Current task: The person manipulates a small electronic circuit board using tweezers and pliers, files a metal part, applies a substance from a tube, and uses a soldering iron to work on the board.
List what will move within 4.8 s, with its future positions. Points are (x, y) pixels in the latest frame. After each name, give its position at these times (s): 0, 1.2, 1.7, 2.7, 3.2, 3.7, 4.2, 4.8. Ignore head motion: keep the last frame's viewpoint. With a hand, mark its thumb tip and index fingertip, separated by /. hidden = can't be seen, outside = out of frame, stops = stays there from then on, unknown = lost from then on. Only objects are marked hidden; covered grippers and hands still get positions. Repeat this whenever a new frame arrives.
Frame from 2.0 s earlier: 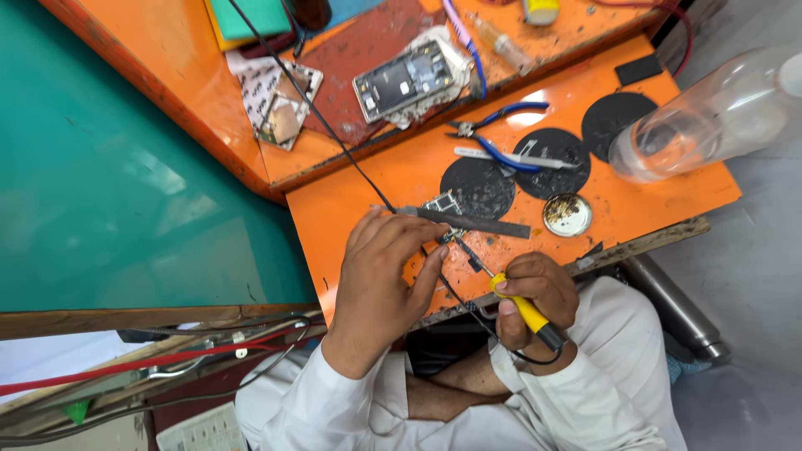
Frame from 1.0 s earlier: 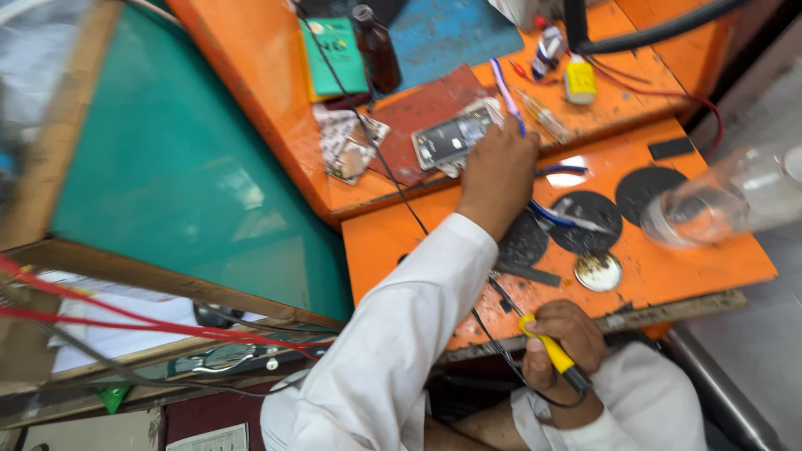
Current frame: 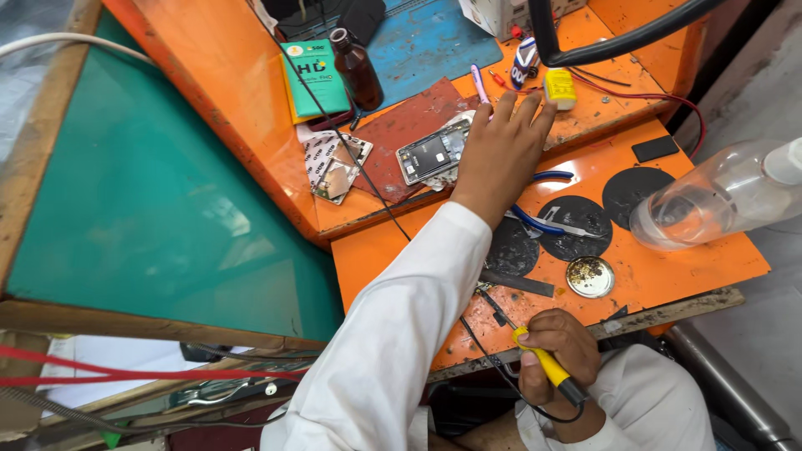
flux syringe: hidden (443, 304) (446, 300) (433, 302) (442, 302) (445, 316) (442, 320) (439, 328)
left hand: (533, 133)/(541, 105) (458, 309)/(446, 284) (459, 309)/(447, 282) (454, 308)/(440, 287) (464, 313)/(416, 290) (445, 309)/(421, 310) (433, 332)/(416, 319) (434, 339)/(421, 321)
right hand: (527, 345)/(527, 334) (531, 364)/(535, 348) stops

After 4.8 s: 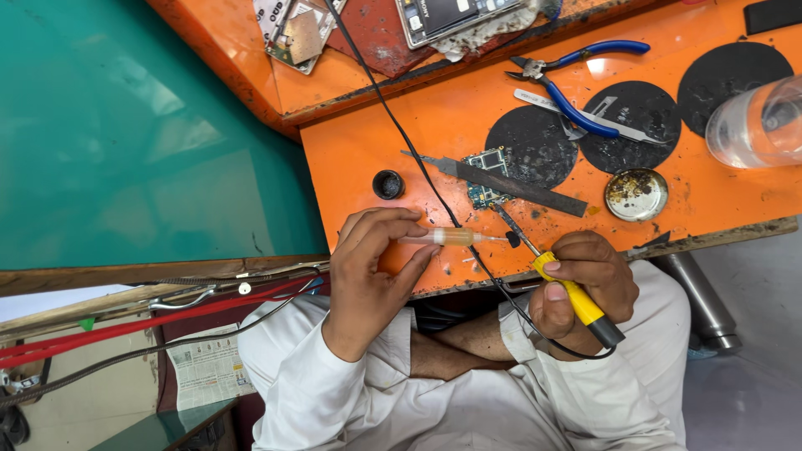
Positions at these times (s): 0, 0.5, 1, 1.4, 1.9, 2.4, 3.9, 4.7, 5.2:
yellow-handled soldering iron: (549, 266) (549, 266) (549, 265) (550, 265) (550, 266) (549, 266) (572, 255) (487, 254) (482, 257)
flux syringe: (440, 237) (443, 232) (459, 238) (446, 221) (457, 213) (460, 212) (438, 230) (461, 255) (460, 257)
left hand: (434, 249)/(420, 229) (439, 247)/(443, 231) (466, 244)/(464, 230) (437, 242)/(446, 232) (447, 236)/(462, 221) (447, 235)/(464, 218) (432, 265)/(422, 206) (466, 361)/(443, 321) (467, 369)/(447, 329)
right hand: (557, 282)/(558, 261) (556, 281)/(557, 260) (554, 282)/(558, 261) (557, 283)/(559, 261) (556, 282)/(557, 261) (555, 281)/(557, 259) (559, 293)/(565, 267) (470, 263)/(481, 260) (464, 276)/(472, 265)

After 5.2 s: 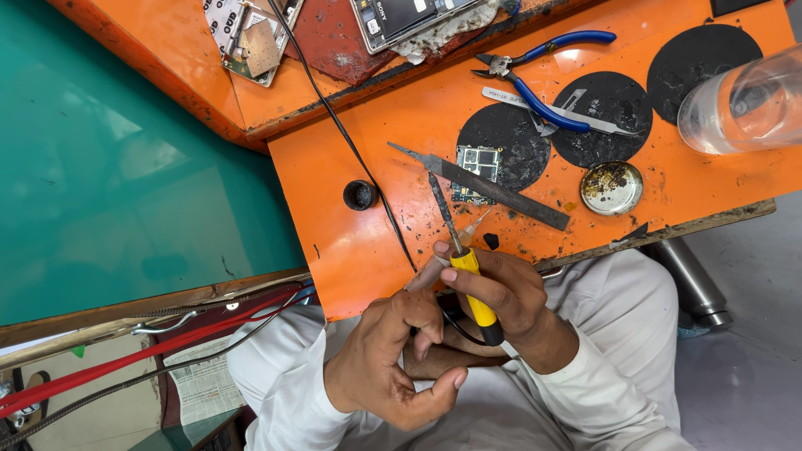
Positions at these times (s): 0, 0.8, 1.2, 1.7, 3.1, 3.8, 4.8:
yellow-handled soldering iron: (464, 258) (457, 259) (476, 253) (562, 280) (519, 265) stops
flux syringe: (441, 259) (430, 269) (442, 264) (416, 234) (417, 230) (401, 231) (319, 22)
left hand: (454, 373)/(430, 335) (458, 403)/(450, 362) (430, 308)/(414, 268) (411, 255)/(390, 236) (415, 252)/(396, 230) (397, 246)/(378, 228) (468, 214)/(474, 182)
right hand: (448, 277)/(452, 267) (441, 285)/(448, 266) (450, 264)/(469, 259) (576, 307)/(576, 272) (519, 284)/(523, 263) (530, 276)/(527, 259) (521, 275)/(521, 257)

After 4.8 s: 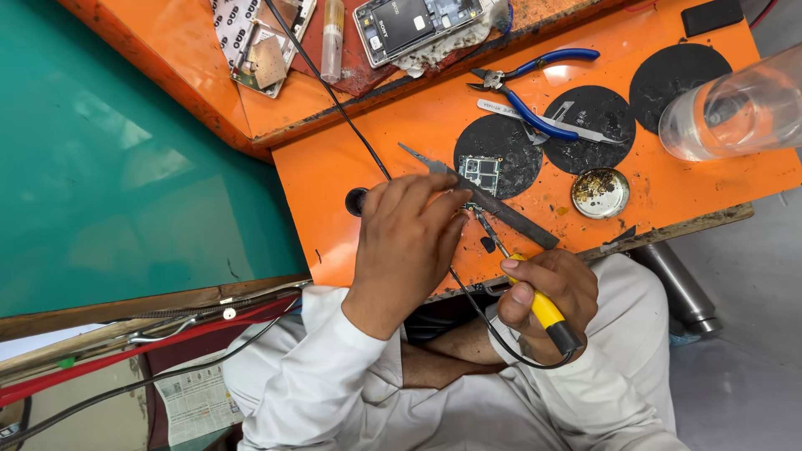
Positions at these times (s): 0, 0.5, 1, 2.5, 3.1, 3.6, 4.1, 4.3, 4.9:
yellow-handled soldering iron: (518, 267) (522, 266) (528, 268) (548, 259) stops
left hand: (463, 220)/(468, 190) (452, 212)/(475, 176) (455, 210)/(463, 185) (454, 203)/(449, 181) stops
right hand: (515, 276)/(514, 260) (520, 278)/(520, 260) (532, 278)/(528, 260) (567, 270)/(554, 252) (567, 270)/(555, 253) (568, 272)/(555, 253) stops

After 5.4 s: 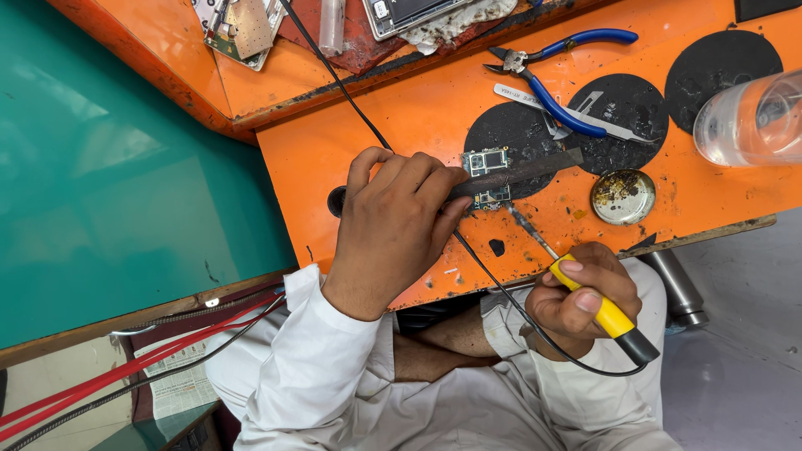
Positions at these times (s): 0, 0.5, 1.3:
yellow-handled soldering iron: (568, 269) (566, 255) (551, 275)
left hand: (468, 203)/(460, 180) (469, 207)/(459, 183) (464, 207)/(458, 152)
right hand: (593, 288)/(577, 264) (583, 270)/(578, 246) (573, 293)/(557, 269)

